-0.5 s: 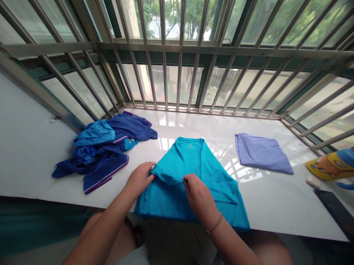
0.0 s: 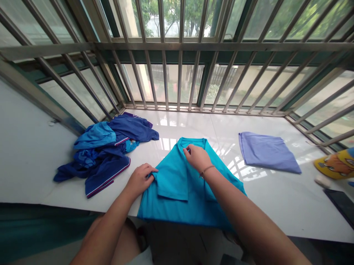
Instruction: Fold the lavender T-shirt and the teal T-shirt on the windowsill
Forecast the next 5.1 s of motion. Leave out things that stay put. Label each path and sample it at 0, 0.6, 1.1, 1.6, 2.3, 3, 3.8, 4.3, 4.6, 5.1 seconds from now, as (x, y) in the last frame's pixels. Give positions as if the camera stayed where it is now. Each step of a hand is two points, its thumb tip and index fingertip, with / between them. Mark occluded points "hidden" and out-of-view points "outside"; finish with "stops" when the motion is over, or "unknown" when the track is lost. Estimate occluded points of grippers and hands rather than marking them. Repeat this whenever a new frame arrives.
teal T-shirt: (192, 183) (188, 182) (192, 182) (191, 183) (194, 185) (190, 189) (192, 183) (193, 190) (194, 192) (192, 193)
left hand: (151, 175)/(158, 172) (149, 167)/(152, 170) (177, 141)/(173, 141) (179, 142)/(176, 139) (176, 150)/(174, 149) (173, 156)/(172, 152) (172, 134)/(170, 133) (156, 200)/(160, 195) (146, 217)/(160, 201) (133, 217)/(151, 211)
right hand: (183, 150)/(186, 153) (188, 134)/(189, 135) (205, 142)/(206, 143) (205, 141)/(205, 140) (222, 153)/(220, 153) (213, 160)/(214, 155) (226, 141)/(223, 140) (235, 214)/(228, 210) (237, 231)/(232, 213) (242, 235)/(246, 243)

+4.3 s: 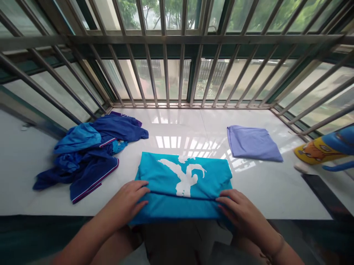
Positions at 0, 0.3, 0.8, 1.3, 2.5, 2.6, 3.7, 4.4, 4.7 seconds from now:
teal T-shirt: (183, 185) (184, 187) (182, 188) (182, 192) (182, 179) (181, 180) (182, 181) (191, 178) (179, 179)
left hand: (146, 198)/(150, 192) (137, 216)/(150, 199) (123, 217)/(141, 209) (124, 228)/(136, 219) (140, 173)/(136, 169) (140, 173)/(136, 169) (151, 201)/(146, 182) (148, 192)/(151, 179) (148, 181)/(152, 175)
right hand: (221, 204)/(216, 201) (224, 220)/(219, 204) (230, 222)/(234, 229) (239, 225)/(239, 228) (223, 179)/(229, 173) (223, 178)/(226, 177) (216, 198)/(218, 180) (232, 170)/(236, 172) (205, 158)/(206, 155)

